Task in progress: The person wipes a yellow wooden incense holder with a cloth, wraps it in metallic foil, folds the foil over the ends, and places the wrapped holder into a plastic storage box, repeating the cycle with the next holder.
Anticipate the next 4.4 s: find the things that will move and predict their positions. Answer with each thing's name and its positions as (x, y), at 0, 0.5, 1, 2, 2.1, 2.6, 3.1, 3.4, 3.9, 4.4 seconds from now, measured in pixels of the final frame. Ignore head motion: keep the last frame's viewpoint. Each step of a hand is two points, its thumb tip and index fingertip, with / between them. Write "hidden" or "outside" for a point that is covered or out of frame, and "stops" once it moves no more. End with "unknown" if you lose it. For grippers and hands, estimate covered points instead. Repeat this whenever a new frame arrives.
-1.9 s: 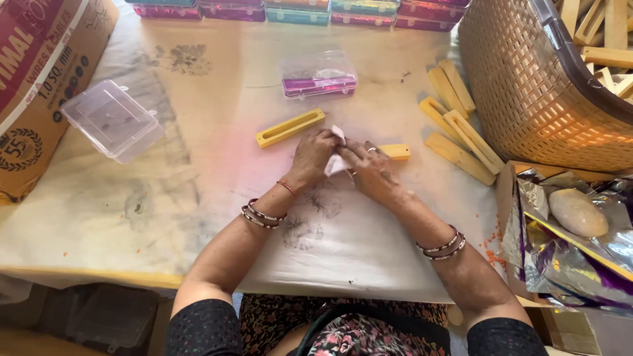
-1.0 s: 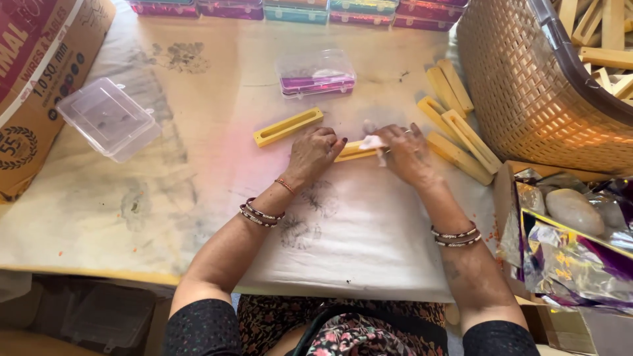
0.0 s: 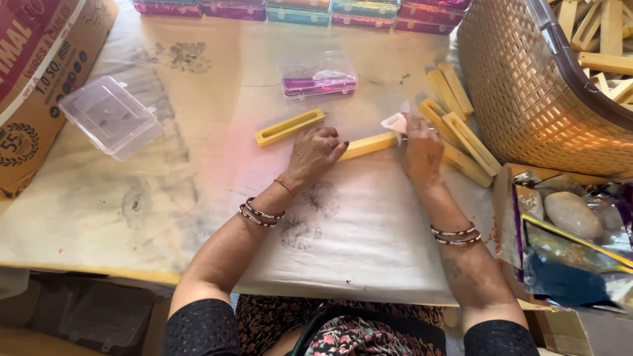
pale pink wiping cloth: (397, 123) (380, 141) (343, 153) (395, 131) (398, 131) (378, 139) (353, 149) (403, 127) (372, 141) (345, 158)
left hand: (344, 146)/(339, 147) (350, 158)/(338, 145) (342, 155)/(340, 144) (348, 151)/(341, 140) (351, 164)/(342, 144) (348, 153)/(341, 143) (344, 144)/(341, 138) (348, 155)/(338, 136) (348, 164)/(342, 145) (342, 145)/(340, 142)
right hand: (401, 135)/(405, 115) (393, 143)/(385, 124) (354, 160)/(349, 139) (399, 139)/(400, 124) (405, 136)/(407, 123) (381, 145)/(375, 127) (372, 154)/(359, 139) (411, 134)/(413, 121) (382, 148)/(382, 134) (364, 162)/(350, 144)

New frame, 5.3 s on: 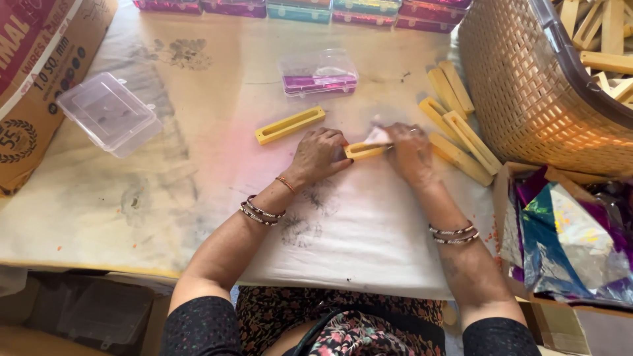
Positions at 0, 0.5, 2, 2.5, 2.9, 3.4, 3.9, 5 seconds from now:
pale pink wiping cloth: (378, 135) (350, 158) (379, 141) (350, 155) (391, 130) (385, 136) (365, 148) (399, 132)
left hand: (350, 163)/(343, 149) (342, 150)/(342, 147) (345, 145)/(343, 143) (349, 161)/(344, 142) (347, 151)/(343, 145) (340, 141)/(339, 140) (349, 156)/(342, 143) (349, 153)/(344, 150)
right hand: (389, 146)/(377, 123) (362, 165)/(351, 144) (386, 152)/(378, 126) (363, 167)/(350, 140) (397, 144)/(398, 121) (393, 149)/(386, 126) (381, 158)/(366, 135) (402, 147)/(400, 125)

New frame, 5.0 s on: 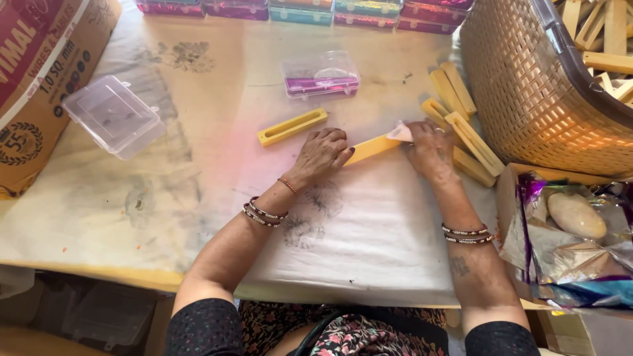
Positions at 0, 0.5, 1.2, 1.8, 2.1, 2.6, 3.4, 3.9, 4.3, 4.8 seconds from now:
yellow wooden incense holder: (371, 148) (372, 150) (370, 147) (329, 117) (364, 139) (378, 147) (363, 151) (363, 159) (365, 149) (367, 154)
yellow wooden incense holder: (293, 127) (293, 127) (293, 127) (290, 123) (322, 136) (339, 135) (352, 145) (360, 153) (362, 140) (367, 142)
pale pink wiping cloth: (401, 133) (365, 147) (364, 147) (411, 120) (433, 120) (427, 121) stops
left hand: (350, 153)/(345, 150) (350, 151)/(344, 144) (349, 157)/(347, 141) (311, 127)/(302, 117) (343, 150)/(340, 136) (329, 148)/(318, 130) (355, 163)/(352, 141) (353, 167)/(359, 147) (355, 154)/(358, 124) (351, 139)/(348, 116)
right hand: (404, 147)/(401, 125) (378, 161)/(366, 130) (379, 161)/(364, 132) (421, 130)/(421, 106) (374, 144)/(387, 113) (376, 158)/(380, 128) (366, 154)/(367, 139) (362, 165)/(364, 141) (363, 158)/(367, 134) (401, 123)/(385, 118)

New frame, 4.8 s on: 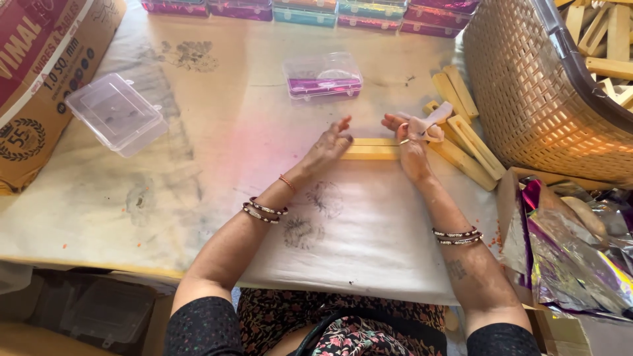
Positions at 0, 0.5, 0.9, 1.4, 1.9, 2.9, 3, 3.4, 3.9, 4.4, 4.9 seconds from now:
yellow wooden incense holder: (368, 154) (366, 146) (364, 148) (363, 152) (363, 151) (360, 141) (359, 140) (358, 140) (361, 141) (369, 146) (369, 146)
yellow wooden incense holder: (368, 142) (365, 138) (363, 140) (364, 142) (366, 142) (361, 131) (360, 131) (359, 131) (361, 131) (369, 135) (369, 135)
purple and silver foil sheet: hidden hidden hidden hidden hidden (575, 245) (576, 239) (590, 231) (587, 216) (581, 226) (577, 226)
left hand: (352, 139)/(349, 116) (352, 153)/(360, 132) (348, 155)/(357, 133) (340, 134)/(340, 118) (338, 129)/(337, 115) (339, 144)/(338, 124) (338, 144)/(337, 123) (338, 145)/(336, 124) (343, 142)/(338, 117) (498, 215)/(515, 194) (538, 250)/(550, 239)
right hand: (402, 124)/(386, 119) (370, 153)/(372, 131) (368, 154)/(369, 132) (391, 129)/(386, 120) (387, 166)/(399, 148) (531, 271)/(534, 254) (537, 270)/(535, 256) (605, 249)/(604, 246) (593, 241)/(594, 244) (559, 240)/(562, 238) (563, 238)/(557, 239)

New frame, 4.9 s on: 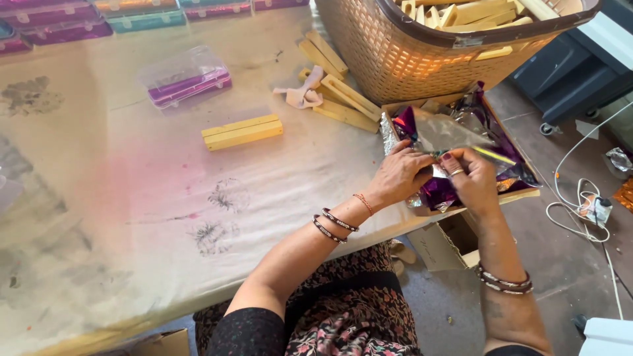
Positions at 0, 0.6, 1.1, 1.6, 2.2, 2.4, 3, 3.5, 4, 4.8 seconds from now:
yellow wooden incense holder: (244, 136) (244, 136) (244, 136) (244, 136) (244, 136) (244, 136) (246, 142) (299, 113) (294, 121) (294, 121)
yellow wooden incense holder: (240, 126) (240, 126) (240, 126) (240, 126) (240, 126) (240, 126) (242, 132) (300, 105) (294, 111) (294, 111)
purple and silver foil sheet: (450, 143) (439, 170) (441, 179) (401, 175) (219, 88) (201, 95) (183, 104) (230, 123) (244, 114) (234, 123)
left hand: (430, 176)/(435, 162) (427, 173)/(433, 165) (420, 179)/(435, 169) (397, 191)/(410, 184) (203, 145)/(206, 134) (217, 148)/(211, 140) (214, 151)/(214, 143) (263, 176)/(253, 153) (262, 185)/(254, 158) (240, 162)/(236, 168)
right hand: (445, 158)/(442, 160) (445, 148)/(437, 126) (447, 145)/(443, 125) (446, 146)/(444, 126) (450, 135)/(465, 120) (456, 126)/(456, 121) (262, 146)/(253, 122) (303, 122)/(301, 97) (259, 155)/(258, 155) (272, 170)/(263, 168)

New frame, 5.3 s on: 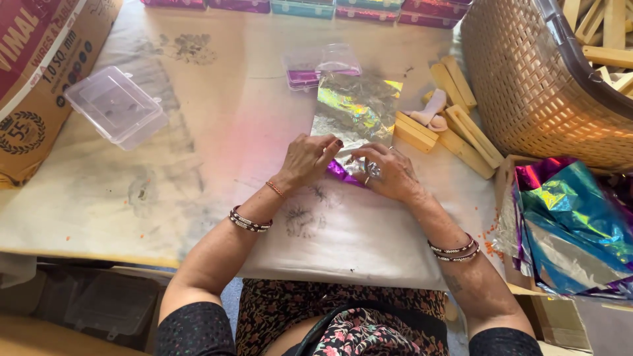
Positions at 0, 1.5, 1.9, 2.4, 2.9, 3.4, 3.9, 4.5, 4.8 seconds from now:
yellow wooden incense holder: (413, 135) (402, 128) (421, 95) (357, 143) (369, 136) (371, 128) (356, 147) (355, 160) (355, 158)
yellow wooden incense holder: (417, 127) (408, 120) (432, 89) (359, 133) (371, 126) (374, 118) (357, 135) (355, 149) (355, 150)
purple and silver foil sheet: (355, 123) (348, 126) (356, 136) (354, 128) (355, 132) (354, 132) (353, 127) (353, 131) (356, 136)
left hand: (339, 144)/(333, 155) (348, 187)/(348, 152) (344, 185)/(357, 155) (349, 168)/(318, 103) (348, 171)/(350, 143) (356, 190)/(369, 189) (357, 192)/(368, 184) (342, 182)/(341, 151) (331, 164)/(333, 148)
right hand: (358, 173)/(355, 155) (403, 136)/(414, 117) (427, 117)/(446, 102) (378, 151)/(379, 132) (385, 147)/(387, 129) (389, 141)/(393, 123) (375, 152)/(375, 135) (372, 165)/(370, 145) (375, 163)/(377, 146)

